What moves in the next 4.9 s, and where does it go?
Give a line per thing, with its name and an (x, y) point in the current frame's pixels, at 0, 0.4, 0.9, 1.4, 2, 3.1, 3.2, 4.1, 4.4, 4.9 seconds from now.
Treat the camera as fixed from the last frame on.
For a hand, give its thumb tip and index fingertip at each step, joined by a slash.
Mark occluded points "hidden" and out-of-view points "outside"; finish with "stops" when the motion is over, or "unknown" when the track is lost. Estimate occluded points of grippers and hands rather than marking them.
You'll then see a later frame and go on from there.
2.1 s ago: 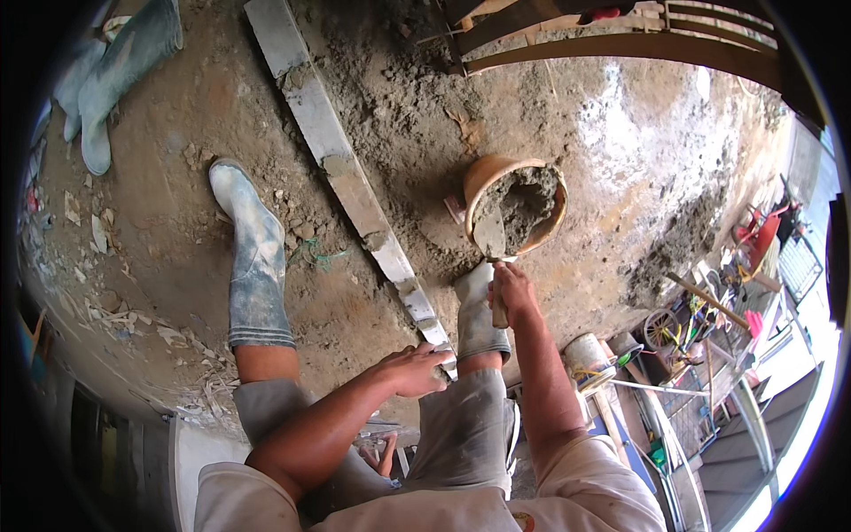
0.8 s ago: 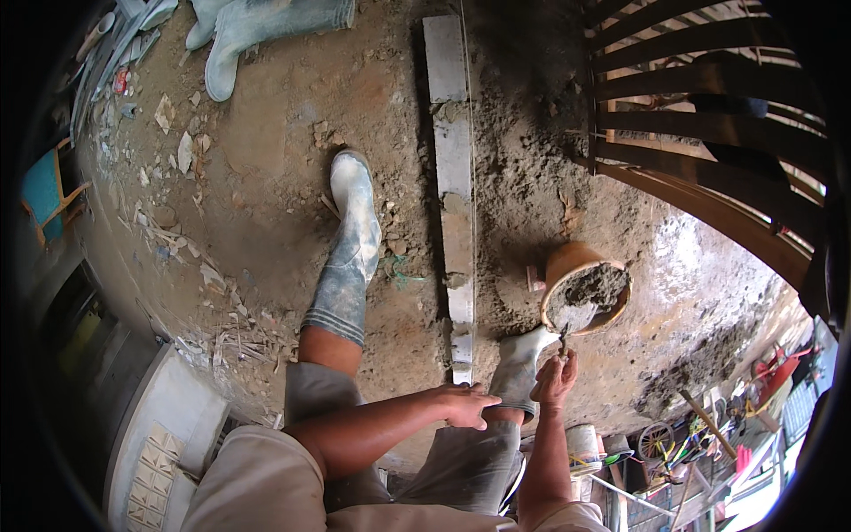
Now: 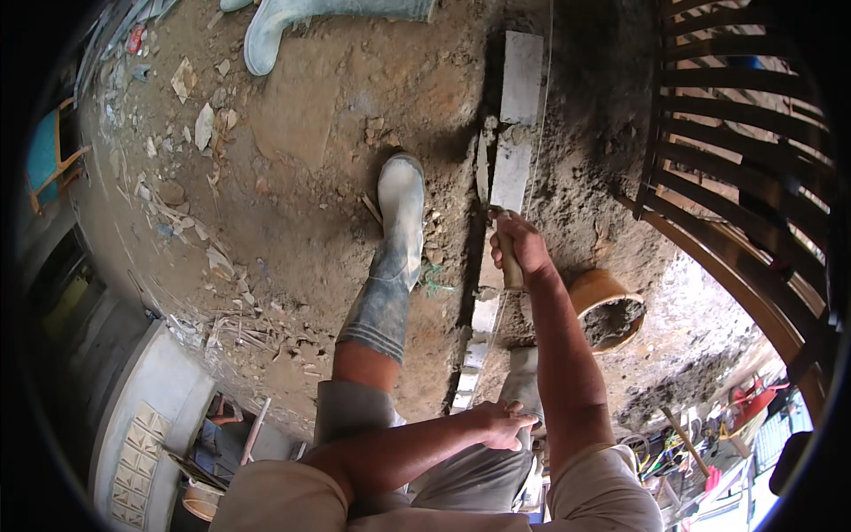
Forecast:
metal trowel with wooden handle: (491, 199) (494, 189) (495, 179) (499, 148) (502, 181) (587, 361) (588, 348) (588, 359) (562, 270) (526, 98)
left hand: (513, 447)/(533, 420) (520, 444)/(538, 417) (522, 442)/(542, 411) (527, 441)/(552, 410) (527, 442)/(540, 423) (500, 429)/(516, 402) (499, 429)/(516, 402) (508, 432)/(522, 403) (515, 438)/(534, 411) (531, 446)/(555, 422)
right hand: (504, 218)/(492, 218) (491, 237)/(500, 216) (482, 215)/(494, 200) (482, 187)/(501, 170) (483, 217)/(503, 201) (576, 368)/(573, 367) (578, 358)/(576, 355) (576, 384)/(570, 376) (558, 325)/(556, 298) (503, 152)/(522, 134)

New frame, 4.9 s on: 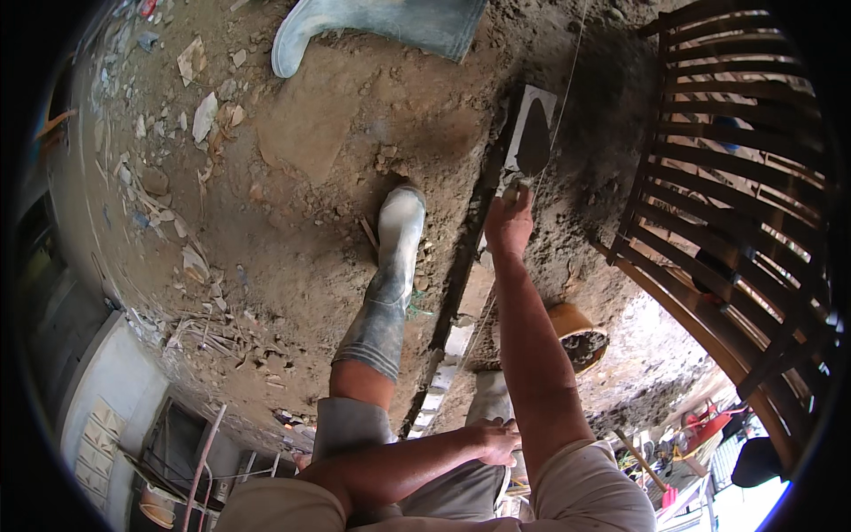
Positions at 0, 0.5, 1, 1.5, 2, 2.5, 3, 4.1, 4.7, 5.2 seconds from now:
metal trowel with wooden handle: (529, 157) (508, 158) (505, 173) (551, 278) (572, 365) stops
left hand: (508, 463)/(528, 441) (508, 462)/(527, 442) (511, 458)/(527, 436) (503, 447)/(520, 418) (490, 423)/(502, 394) (463, 400)/(469, 364) (417, 460)/(409, 426) (394, 451)/(377, 424) (375, 449)/(382, 415) (389, 463)/(380, 424)
right hand: (500, 201)/(517, 187) (488, 199)/(505, 186) (484, 207)/(499, 198) (524, 330)/(540, 314) (556, 390)/(564, 382) (561, 393)/(580, 377) (602, 398)/(605, 380) (626, 422)/(634, 402) (586, 457)/(592, 445) (565, 465)/(566, 453)

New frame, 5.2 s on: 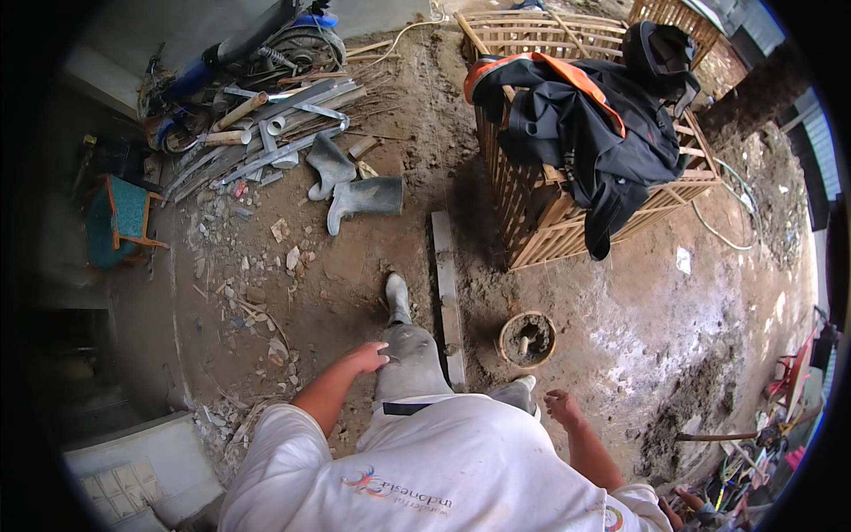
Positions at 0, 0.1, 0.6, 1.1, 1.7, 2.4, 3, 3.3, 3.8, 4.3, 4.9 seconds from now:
orange bucket of mortar: (527, 340) (527, 340) (527, 340) (527, 340) (527, 340) (527, 340) (524, 337) (482, 321) (379, 251) (369, 254) (366, 252)
left hand: (388, 361)/(385, 345) (392, 360)/(389, 344) (392, 377)/(386, 366) (396, 394)/(389, 384) (382, 375)/(381, 364) (403, 379)/(397, 365) (405, 375)/(397, 363) (403, 368)/(394, 357) (372, 338)/(366, 332) (371, 334)/(365, 330) (357, 314)/(350, 312)
right hand: (546, 399)/(547, 395) (542, 405)/(541, 403) (557, 377)/(557, 374) (554, 368)/(554, 362) (554, 381)/(560, 373) (544, 368)/(549, 366) (540, 342)/(536, 348) (491, 322)/(493, 327) (384, 266)/(387, 271) (395, 248)/(402, 248) (435, 282)/(438, 279)

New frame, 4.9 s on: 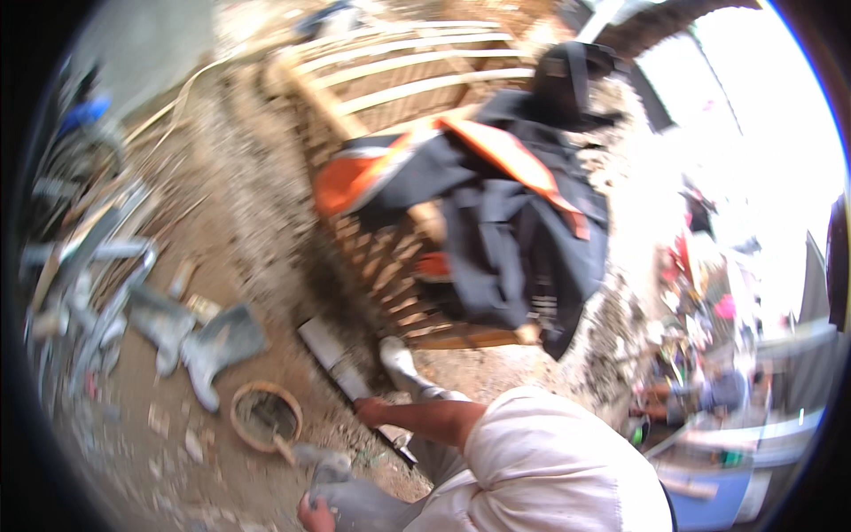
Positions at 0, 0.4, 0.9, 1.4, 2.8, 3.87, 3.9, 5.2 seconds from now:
metal trowel with wooden handle: (273, 438) (273, 438) (273, 438) (273, 438) (275, 431) (289, 338) (288, 311) (294, 302)
grey rubber boot: (219, 346) (219, 346) (219, 346) (221, 343) (119, 342) stops
left hand: (326, 498)/(312, 494) (250, 447)/(240, 441) (206, 419)/(188, 412) (213, 382)/(193, 377) (248, 440)/(242, 452) (253, 439)/(250, 454) (254, 437)/(251, 453) (261, 439)/(252, 445)
right hand: (361, 414)/(359, 406) (342, 400)/(343, 390) (394, 436)/(398, 414) (411, 445)/(417, 422) (285, 459)/(299, 448) (321, 361)/(318, 343) (317, 345)/(314, 328) (309, 324)/(312, 314)

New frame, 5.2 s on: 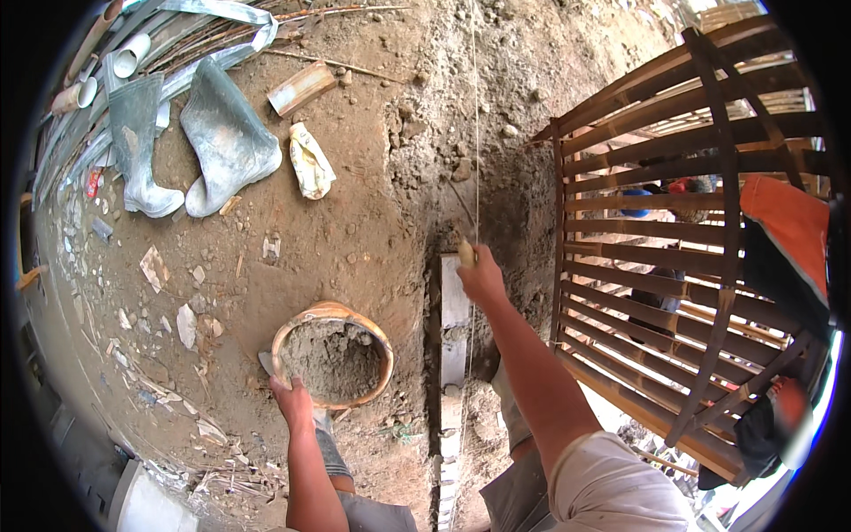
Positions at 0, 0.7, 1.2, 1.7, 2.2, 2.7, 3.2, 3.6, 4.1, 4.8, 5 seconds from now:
metal trowel with wooden handle: (464, 226) (397, 317) (382, 359) (375, 363) (463, 332) (484, 240) (406, 329) (385, 357) (379, 368) (493, 280) (500, 216)
orange bucket of mortar: (331, 356) (359, 338) (361, 336) (348, 341) (341, 346) (341, 348) (353, 343) (357, 341) (355, 344) (344, 350) (345, 349)
left hand: (297, 376)/(278, 372) (301, 369)/(294, 358) (308, 366)/(299, 355) (295, 369)/(287, 358) stops
right hand: (466, 266)/(475, 254) (424, 363)/(431, 346) (392, 378)/(393, 363) (396, 397)/(396, 381) (457, 392)/(470, 367) (460, 291)/(476, 280) (447, 379)/(444, 354) (400, 383)/(403, 375) (390, 402)/(394, 381) (470, 351)/(483, 321) (474, 255)/(495, 235)

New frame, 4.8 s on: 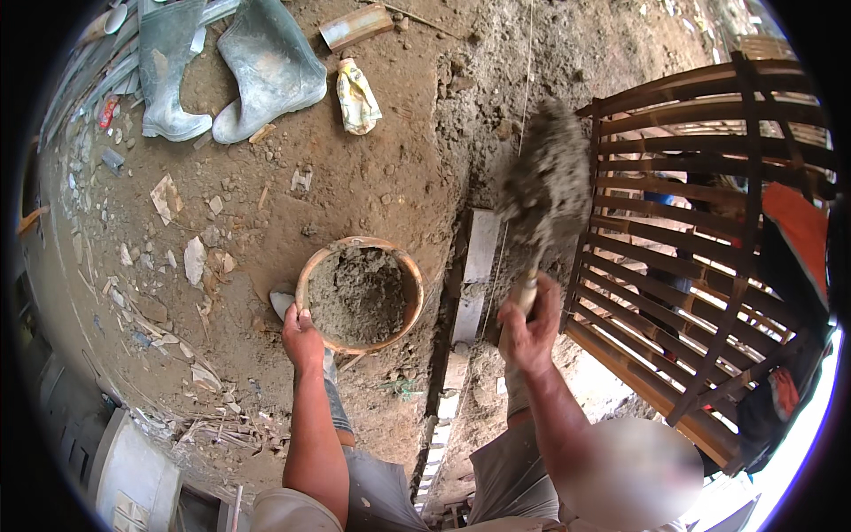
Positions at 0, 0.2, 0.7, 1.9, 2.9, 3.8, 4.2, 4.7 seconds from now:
metal trowel with wooden handle: (536, 233) (541, 177) (523, 208) (387, 326) (535, 228) (445, 283) (404, 265) (393, 293)
orange bucket of mortar: (359, 295) (361, 294) (359, 295) (371, 288) (358, 296) (364, 294) (374, 287) (377, 289)
left hand: (303, 312)/(298, 303) (304, 309)/(300, 300) (305, 311)/(301, 301) (320, 309)/(314, 302) (304, 312)/(299, 303) (308, 312)/(305, 300) (321, 306)/(313, 294) (323, 305)/(315, 292)
right hand: (507, 300)/(522, 272) (513, 209)/(535, 194) (511, 268)/(531, 245) (386, 354)/(389, 346) (504, 295)/(518, 266) (474, 331)/(479, 306) (435, 295)/(426, 276) (420, 332)/(427, 320)

